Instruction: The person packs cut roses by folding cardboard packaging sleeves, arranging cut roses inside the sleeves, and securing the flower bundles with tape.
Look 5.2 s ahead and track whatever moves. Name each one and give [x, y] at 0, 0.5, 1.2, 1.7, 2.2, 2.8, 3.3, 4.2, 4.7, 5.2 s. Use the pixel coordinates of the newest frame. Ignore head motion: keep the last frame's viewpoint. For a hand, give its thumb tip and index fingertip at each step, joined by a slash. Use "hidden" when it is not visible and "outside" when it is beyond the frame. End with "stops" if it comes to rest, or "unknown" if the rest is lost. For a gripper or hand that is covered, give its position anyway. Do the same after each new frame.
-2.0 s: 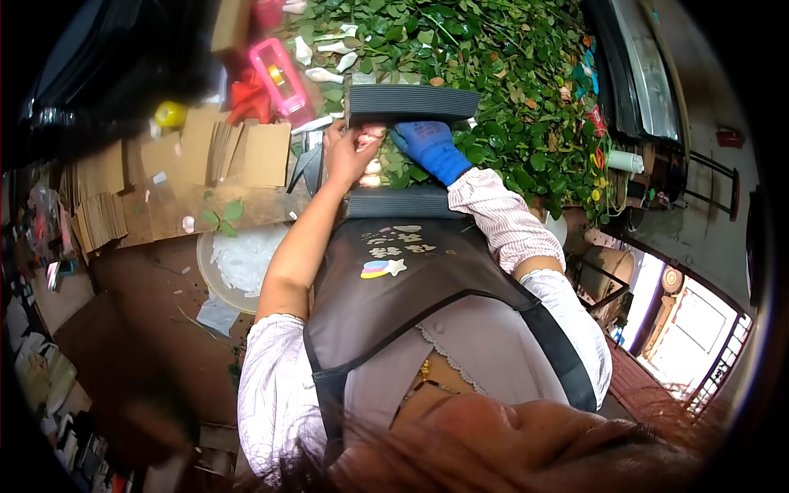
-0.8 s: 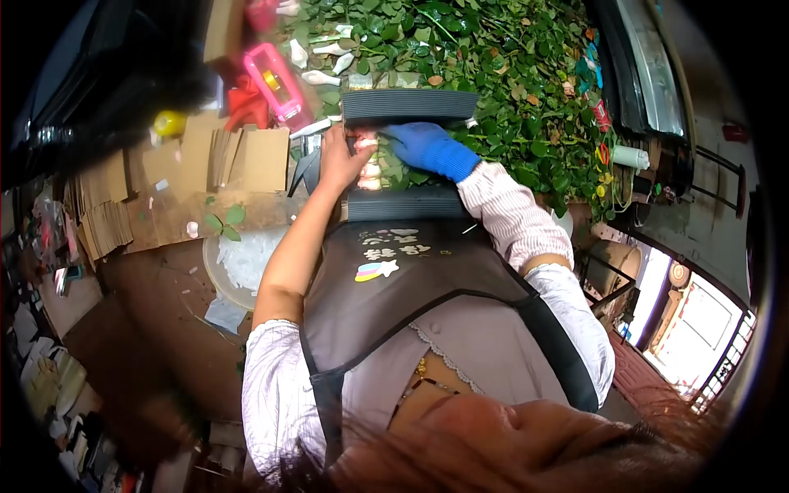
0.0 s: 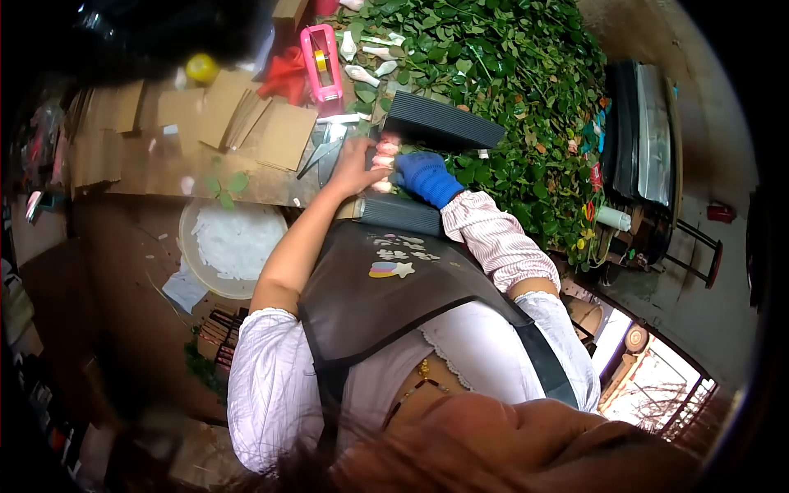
bunch of pink roses: [390, 166] [390, 165] [394, 165] [399, 174] [425, 192] hidden hidden hidden hidden hidden
black corrugated sheet: hidden hidden hidden hidden [473, 76] [433, 124] [435, 121] [436, 107] [437, 119] [437, 111]
brown cardboard piece: [285, 136] [285, 136] [285, 136] [285, 136] [285, 136] [285, 136] [285, 136] [280, 140] [400, 166] [399, 164]
left hand: [385, 172]/[371, 142] [386, 175]/[374, 141] [289, 20]/[262, 17] unknown
right hand: [389, 179]/[400, 168] [391, 156]/[406, 153] [409, 178]/[409, 166] [416, 180]/[413, 165] [468, 157]/[463, 148] [420, 195]/[412, 173] [418, 153]/[424, 124] [305, 139]/[301, 131] [415, 165]/[421, 176] [416, 170]/[422, 165]

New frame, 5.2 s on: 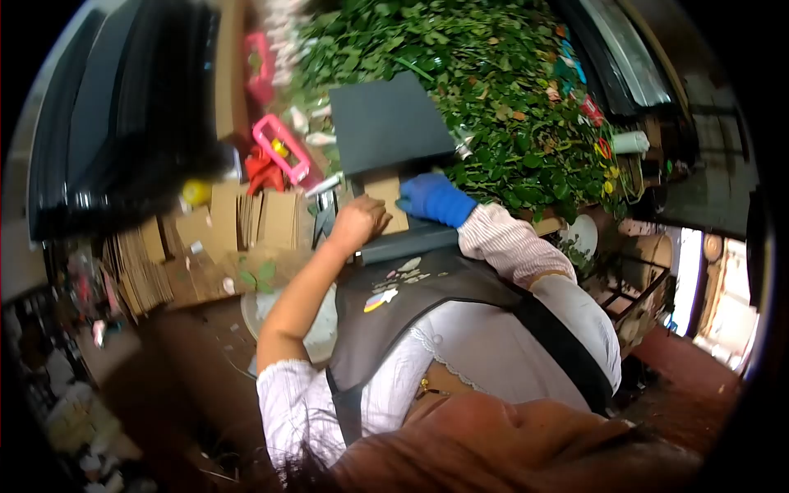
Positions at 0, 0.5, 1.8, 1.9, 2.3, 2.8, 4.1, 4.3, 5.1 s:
brown cardboard piece: [386, 203] [392, 197] [398, 218] [392, 187] stops
leafy rose stem: hidden hidden [427, 194] [451, 201] [460, 205] [452, 201] [459, 195] hidden hidden
large bunch of netted roses: hidden hidden hidden hidden hidden outside outside outside [397, 60]
left hand: [387, 217]/[383, 211] [387, 217]/[385, 210] [389, 235]/[379, 198] [392, 235]/[381, 196] [390, 231]/[390, 216] [387, 232]/[389, 218] [379, 231]/[385, 221] stops
right hand: [401, 202]/[406, 195] [440, 105]/[427, 82] [532, 181]/[525, 170] [531, 203]/[525, 193] [511, 138]/[506, 117] [442, 80]/[435, 72] [430, 23]/outside outside [418, 72]/[412, 66]

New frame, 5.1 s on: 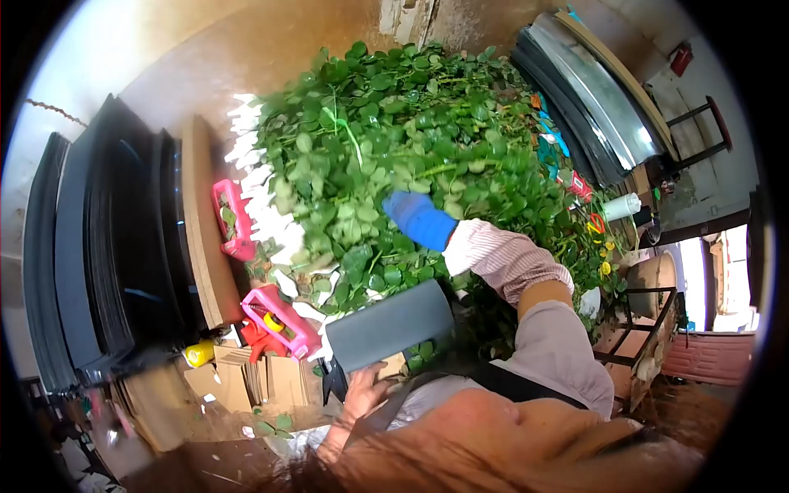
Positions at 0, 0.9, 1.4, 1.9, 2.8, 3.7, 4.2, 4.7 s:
large bunch of netted roses: [376, 203] [396, 246] [396, 246] [396, 246] hidden hidden hidden hidden
leafy rose stem: hidden [393, 245] [439, 332] [454, 335] [461, 328] [451, 332] stops
small bunch of netted roses: hidden hidden hidden hidden [440, 256] [418, 243] [436, 239] [374, 233]
left hand: [388, 394]/[392, 382] [397, 396]/[394, 386] [399, 398]/[386, 366] [396, 391]/[395, 378] [394, 382]/[392, 378] [395, 381]/[388, 363] [395, 380]/[388, 361] [391, 371]/[384, 366]
right hand: [400, 216]/[393, 207] [417, 238]/[412, 233] [501, 335]/[480, 333] [452, 220]/[441, 208] [552, 257]/[540, 240] [460, 222]/[436, 214] [531, 235]/[532, 211] [427, 230]/[417, 215]

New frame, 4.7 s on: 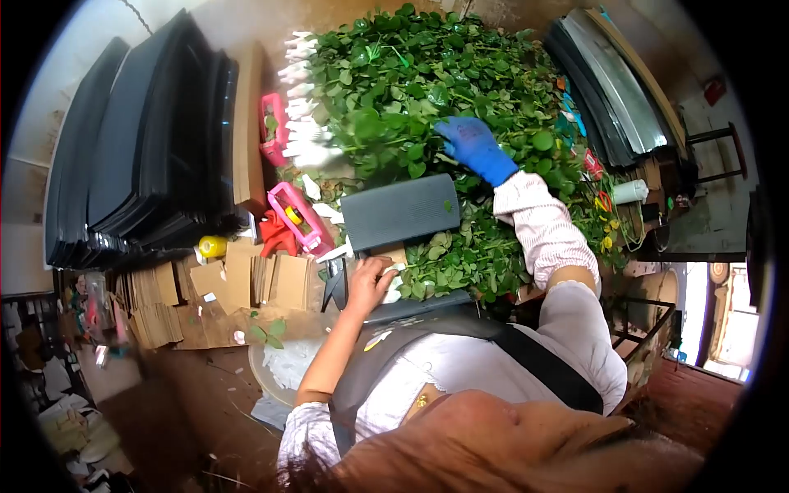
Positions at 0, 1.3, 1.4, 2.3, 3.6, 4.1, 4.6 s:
leafy rose stem: hidden [461, 264] [460, 244] [462, 258] [411, 270] stops
leafy rose stem: hidden hidden hidden [468, 127] [438, 244] [432, 243] [429, 245]
white foam bud nets: hidden hidden hidden hidden [373, 258] [352, 242] [361, 270]
left hand: [395, 273]/[389, 267] [392, 270]/[380, 252] [390, 270]/[375, 250] [393, 270]/[385, 249] [354, 263]/[360, 265] [360, 256]/[362, 264] [376, 266]/[373, 274]
right hand: [446, 146]/[440, 133] [506, 237]/[489, 226] [503, 245]/[493, 233] [553, 166]/[544, 145] [412, 250]/[420, 247] [410, 250]/[417, 245] [407, 266]/[413, 247]

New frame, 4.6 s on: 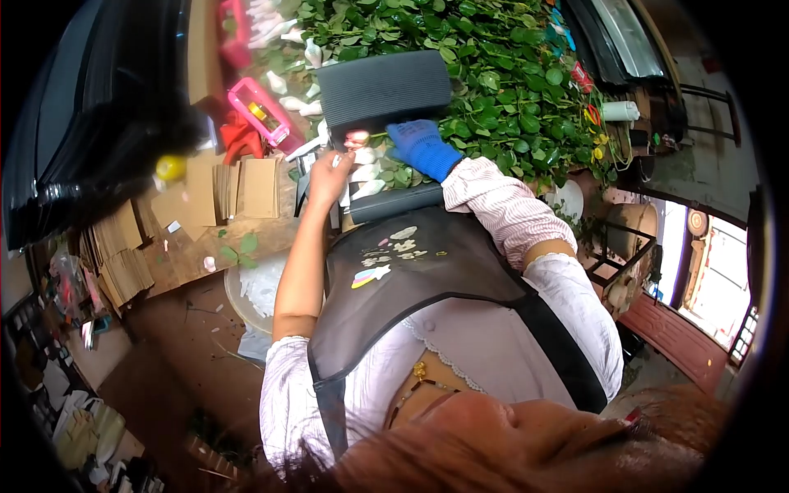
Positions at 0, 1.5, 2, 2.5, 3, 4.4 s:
black corrugated sheet: [386, 101] [386, 101] [386, 101] [386, 101] [386, 101] [392, 153]
leafy rose stem: [392, 154] [373, 155] [369, 155] [369, 156] [369, 149] hidden
white foam bud nets: [337, 160] [282, 259] hidden hidden hidden hidden
left hand: [354, 154]/[350, 165] [296, 260]/[287, 255] [373, 192]/[345, 151] [372, 178]/[353, 150] [368, 167]/[351, 148] [354, 156]/[345, 145]
right hand: [388, 154]/[395, 134] [394, 178]/[394, 174] [384, 171]/[390, 163] [381, 160]/[383, 152] [377, 152]/[376, 138] [456, 139]/[436, 127]

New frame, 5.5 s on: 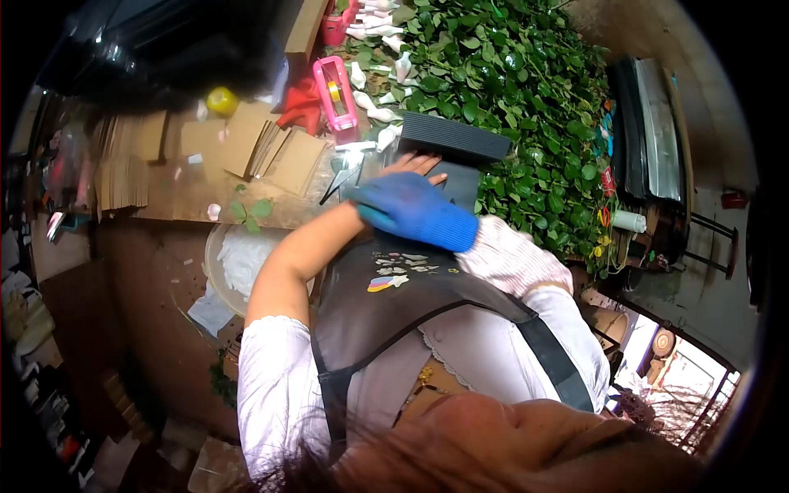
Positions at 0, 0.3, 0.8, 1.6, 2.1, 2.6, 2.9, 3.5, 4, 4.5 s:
black corrugated sheet: [450, 185] [458, 179] [460, 178] [464, 176] [463, 189] stops
brown cardboard piece: [296, 161] [294, 170] [324, 163] [421, 181] [426, 181] [425, 180] [425, 183] [425, 187] [414, 184] [422, 188]
leafy rose stem: hidden hidden hidden hidden hidden [525, 61] [522, 72] [532, 106] [579, 159] [522, 208]
left hand: [427, 196]/[449, 175] [431, 195]/[446, 177] [426, 195]/[447, 175] [423, 194]/[422, 190] [422, 193]/[419, 191] [422, 195]/[420, 191] [420, 197]/[418, 193] [419, 199]/[417, 192] [408, 202]/[409, 187] [416, 209]/[429, 172]
right hand: [373, 216]/[363, 199] [309, 165]/[304, 162] [355, 178]/[352, 164] [427, 200]/[436, 200] [516, 72]/[518, 59] [584, 99]/[589, 80] [571, 136]/[578, 125] [542, 136]/[543, 133] [590, 186]/[591, 173] [530, 208]/[525, 203]

